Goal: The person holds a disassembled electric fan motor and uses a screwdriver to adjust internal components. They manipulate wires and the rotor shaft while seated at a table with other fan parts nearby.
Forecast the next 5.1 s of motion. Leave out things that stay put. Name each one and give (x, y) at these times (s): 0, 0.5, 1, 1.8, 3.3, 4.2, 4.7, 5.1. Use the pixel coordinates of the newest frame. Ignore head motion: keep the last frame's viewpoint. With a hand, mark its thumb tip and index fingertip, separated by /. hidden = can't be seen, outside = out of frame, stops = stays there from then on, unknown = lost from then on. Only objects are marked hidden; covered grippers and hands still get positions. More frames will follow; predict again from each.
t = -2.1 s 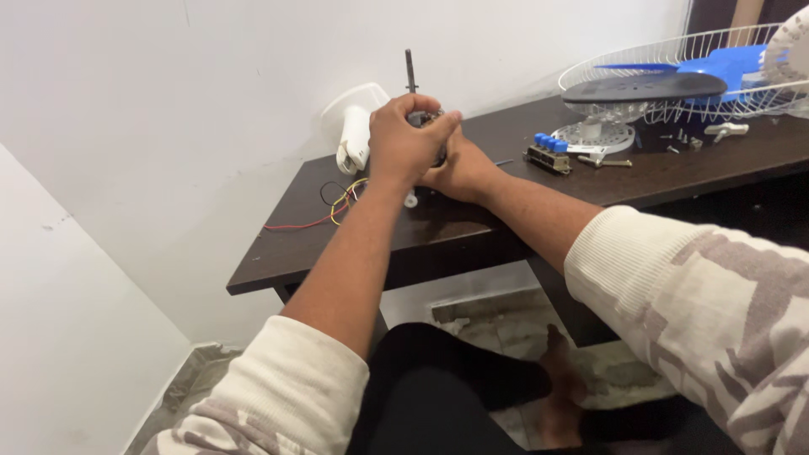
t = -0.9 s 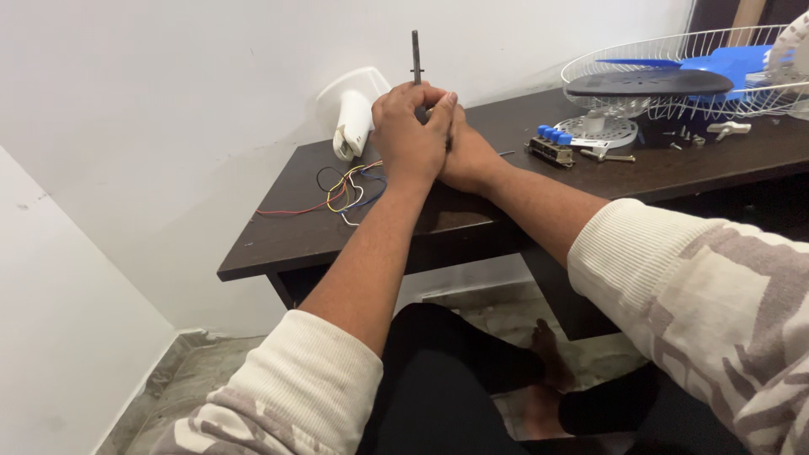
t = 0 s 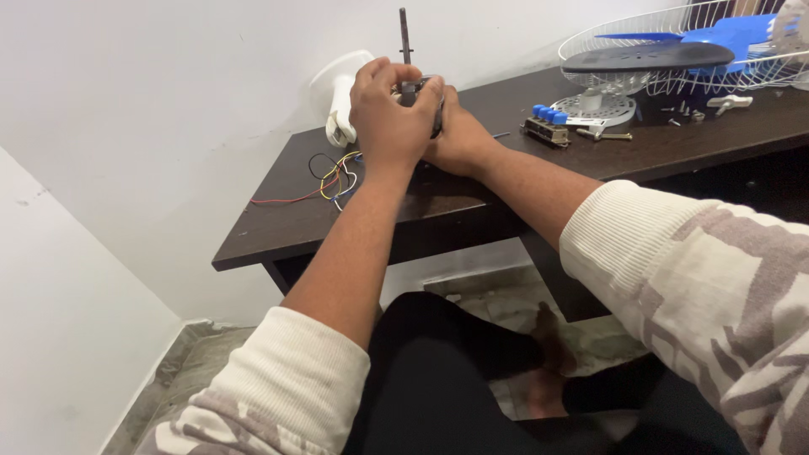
left hand: (432, 87)/(414, 83) (433, 86)/(430, 81) (432, 85)/(429, 80) (402, 76)/(402, 78) (407, 73)/(413, 78) stops
right hand: (404, 143)/(440, 89) (400, 137)/(419, 93) (400, 151)/(439, 97) (403, 157)/(420, 99) (433, 67)/(449, 82) (441, 78)/(441, 87) (447, 80)/(468, 91) (447, 70)/(458, 80)

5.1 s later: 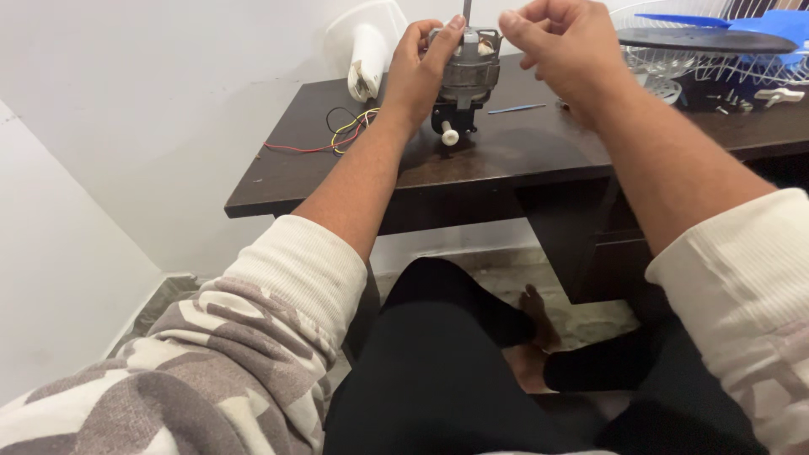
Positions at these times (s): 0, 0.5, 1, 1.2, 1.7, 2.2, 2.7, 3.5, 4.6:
left hand: (456, 28)/(447, 30) (464, 31)/(469, 36) (473, 58)/(466, 35) (476, 78)/(466, 36) (475, 77)/(468, 45) (474, 77)/(465, 46) (473, 75)/(463, 45) (465, 52)/(461, 44) (457, 45)/(443, 49)
right hand: (501, 20)/(510, 33) (492, 33)/(487, 44) (498, 33)/(497, 39) (493, 36)/(520, 48) (491, 6)/(507, 39) (504, 35)/(516, 41) (499, 43)/(511, 43) (498, 40)/(509, 35) (489, 36)/(512, 35)

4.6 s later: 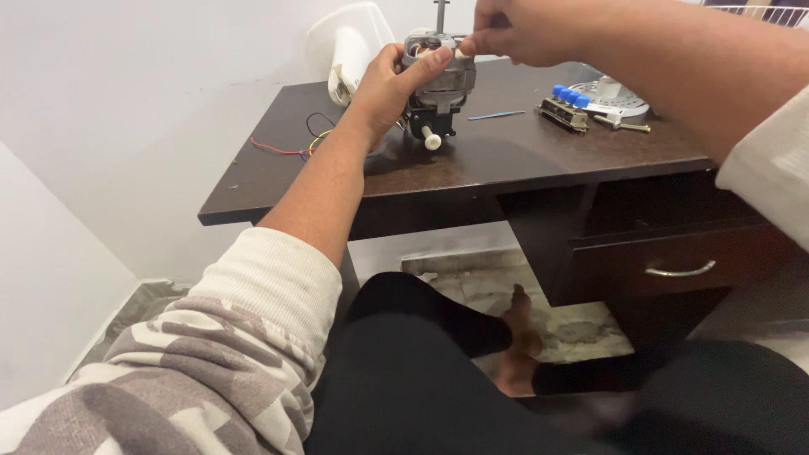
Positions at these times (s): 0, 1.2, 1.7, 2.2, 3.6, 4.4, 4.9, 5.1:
grey fan motor with shaft and wires: (440, 76) (440, 76) (422, 75) (417, 84) (447, 50) (483, 98) (483, 134) (484, 133)
thin blue blade tool: (496, 115) (496, 115) (489, 127) (513, 141) (551, 115) (540, 133) (540, 157) (536, 157)
left hand: (442, 58)/(428, 60) (437, 49)/(428, 28) (425, 51)/(417, 28) (416, 65)/(409, 46) (448, 42)/(462, 23) (516, 67)/(516, 73) (512, 101)/(512, 109) (516, 100)/(514, 109)
right hand: (473, 49)/(495, 48) (559, 100)/(541, 90) (536, 146)/(506, 141) (540, 168)/(522, 159) (583, 111)/(582, 119) (568, 137)/(567, 126) (570, 143)/(565, 163) (568, 141)/(555, 160)

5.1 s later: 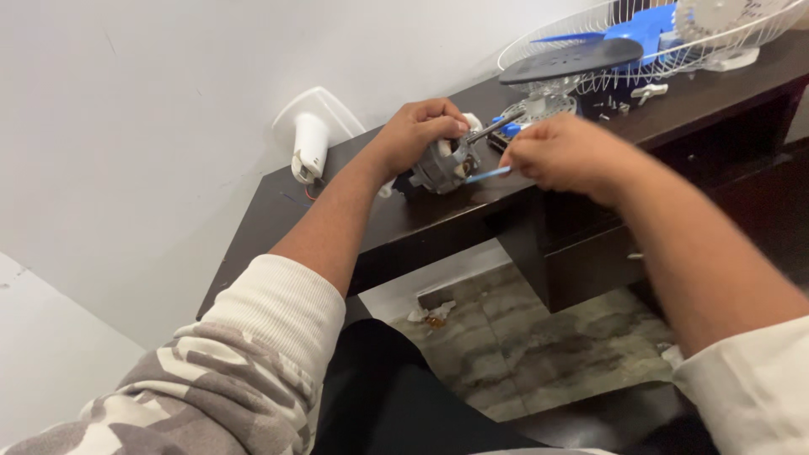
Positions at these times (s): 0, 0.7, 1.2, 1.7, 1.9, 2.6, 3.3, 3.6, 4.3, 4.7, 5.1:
thin blue blade tool: (489, 174) (494, 171) (493, 175) (492, 178) (492, 179) (497, 177) (501, 175) (482, 177) (482, 176) (479, 176) (502, 157)
left hand: (462, 129)/(463, 135) (459, 124)/(460, 131) (461, 122)/(466, 127) (465, 127)/(467, 130) (465, 125)/(468, 128) (467, 125)/(469, 127) (467, 123)/(470, 125) (466, 123)/(470, 126) (465, 121)/(466, 128) (462, 118)/(465, 126) (463, 109)/(458, 120)
right hand: (513, 157)/(506, 174) (515, 170)/(508, 167) (519, 171)/(501, 174) (517, 172)/(499, 175) (514, 172)/(499, 174) (519, 169)/(503, 171) (504, 179)/(503, 174) (501, 168)/(498, 171) (490, 170)/(491, 171) (486, 160)/(484, 160) (481, 155)/(486, 160)

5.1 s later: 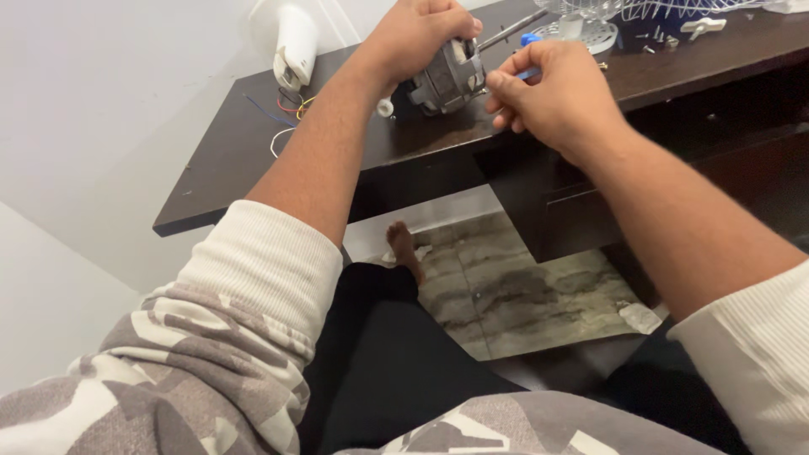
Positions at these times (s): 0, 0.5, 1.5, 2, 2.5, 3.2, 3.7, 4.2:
thin blue blade tool: (516, 77) (491, 90) (481, 96) (465, 94) hidden hidden hidden hidden
left hand: (472, 24)/(465, 40) (484, 32)/(472, 51) (468, 34)/(475, 39) (457, 30)/(446, 47) (465, 28)/(458, 43) (466, 30)/(472, 42) stops
right hand: (491, 77)/(496, 84) (495, 83)/(506, 96) (496, 90)/(487, 98) (472, 94)/(477, 89) (473, 94)/(480, 95) (474, 84)/(481, 104) stops

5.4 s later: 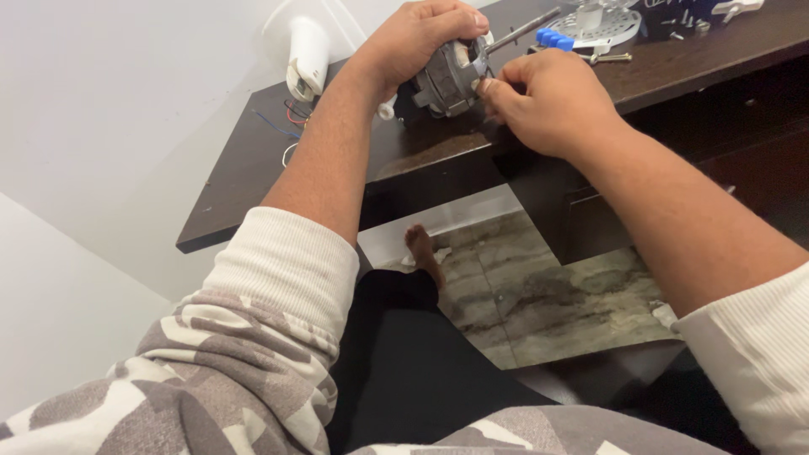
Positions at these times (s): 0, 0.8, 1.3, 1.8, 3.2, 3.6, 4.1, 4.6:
right hand: (485, 90)/(500, 109) (488, 93)/(501, 116) (495, 81)/(497, 91) (489, 98)/(497, 95) (485, 101)/(490, 97) (481, 98)/(490, 97) (487, 100)/(497, 94) (482, 106)/(495, 101)

